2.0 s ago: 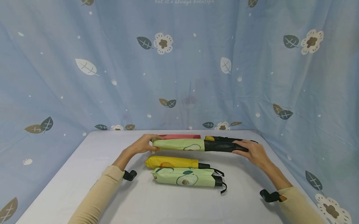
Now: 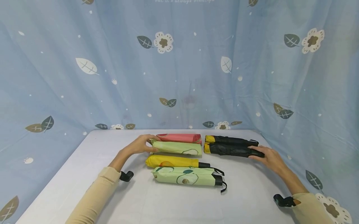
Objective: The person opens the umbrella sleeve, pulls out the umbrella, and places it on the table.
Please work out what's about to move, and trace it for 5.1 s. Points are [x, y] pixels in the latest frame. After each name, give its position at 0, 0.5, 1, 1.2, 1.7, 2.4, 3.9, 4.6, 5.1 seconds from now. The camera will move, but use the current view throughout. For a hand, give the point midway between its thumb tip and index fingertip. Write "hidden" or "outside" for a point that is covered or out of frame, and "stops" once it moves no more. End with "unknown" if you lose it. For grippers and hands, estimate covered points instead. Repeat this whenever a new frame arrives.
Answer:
left hand: [157, 147] [154, 145] [155, 144] [155, 145] [154, 146] [156, 152] [159, 162] stops
right hand: [250, 154] [251, 153] [250, 152] [251, 152] [252, 152] [246, 150] [221, 160] [209, 164] [205, 164]

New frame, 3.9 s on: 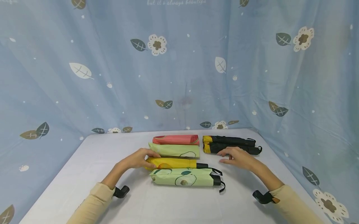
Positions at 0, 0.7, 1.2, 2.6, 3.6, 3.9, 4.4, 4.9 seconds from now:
yellow umbrella sleeve: [171, 164] [172, 163] [172, 163] [171, 162] [175, 155] stops
black umbrella with pink tip: [202, 166] [202, 166] [201, 165] [202, 162] [206, 154] stops
left hand: [156, 164] [157, 165] [157, 164] [156, 164] [158, 157] stops
right hand: [218, 160] [207, 164] [203, 165] [202, 163] [203, 155] stops

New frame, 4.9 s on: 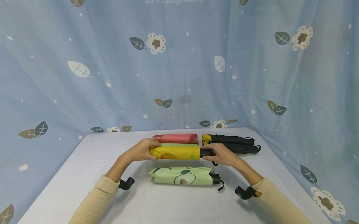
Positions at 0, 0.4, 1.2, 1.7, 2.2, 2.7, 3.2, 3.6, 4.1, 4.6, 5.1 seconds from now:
left hand: [158, 154] [159, 155] [165, 156] [167, 157] [164, 159] [162, 159] [164, 158] [165, 158] [165, 158] [163, 159] [161, 159]
right hand: [201, 155] [200, 155] [201, 156] [201, 156] [203, 158] [204, 158] [205, 157] [206, 157] [206, 156] [209, 156] [213, 156]

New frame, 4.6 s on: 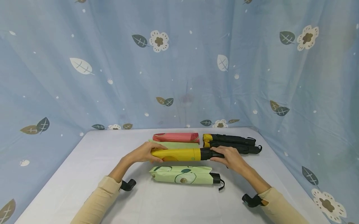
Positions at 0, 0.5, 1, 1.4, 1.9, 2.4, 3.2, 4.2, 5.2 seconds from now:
yellow umbrella sleeve: [176, 154] [176, 155] [176, 155] [172, 154] [170, 153] [168, 150] [170, 156] [173, 158] [175, 158]
black umbrella with pink tip: [211, 154] [214, 155] [216, 154] [216, 153] [218, 152] [222, 149] [229, 151] [232, 153] [232, 155]
left hand: [164, 157] [162, 157] [161, 157] [157, 156] [154, 155] [154, 155] [154, 156] [159, 156] [160, 157]
right hand: [211, 155] [214, 156] [219, 155] [224, 154] [232, 153] [239, 152] [248, 153] [252, 156] [251, 158]

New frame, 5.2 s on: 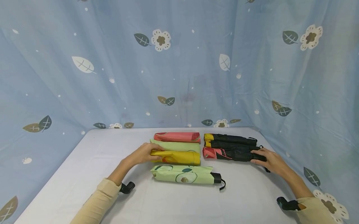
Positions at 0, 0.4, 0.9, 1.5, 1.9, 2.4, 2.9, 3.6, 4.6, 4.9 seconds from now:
left hand: [162, 156] [160, 154] [157, 152] [159, 155] [163, 163] [167, 171] [169, 175] [169, 176] [169, 174] [167, 173]
right hand: [252, 158] [252, 158] [253, 159] [253, 155] [238, 158] [225, 166] [218, 174] [214, 181] [214, 176] [214, 174]

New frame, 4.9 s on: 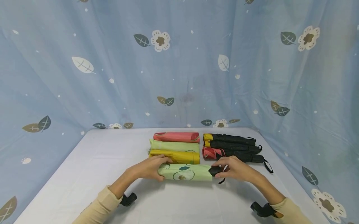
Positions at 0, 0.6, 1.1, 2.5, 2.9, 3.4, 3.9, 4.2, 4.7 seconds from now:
green avocado sleeve with scalloped edge: [183, 172] [181, 169] [182, 167] [182, 167] [182, 168] [181, 170] [180, 168] [180, 166] [177, 165]
black umbrella with yellow tip: [216, 171] [217, 168] [219, 168] [219, 167] [218, 167] [218, 170] [219, 168] [220, 166] [223, 165]
left hand: [167, 172] [166, 170] [167, 170] [168, 170] [166, 170] [166, 171] [166, 170] [164, 169] [161, 168]
right hand: [213, 173] [217, 171] [216, 170] [216, 168] [215, 169] [214, 171] [218, 169] [223, 168] [232, 167]

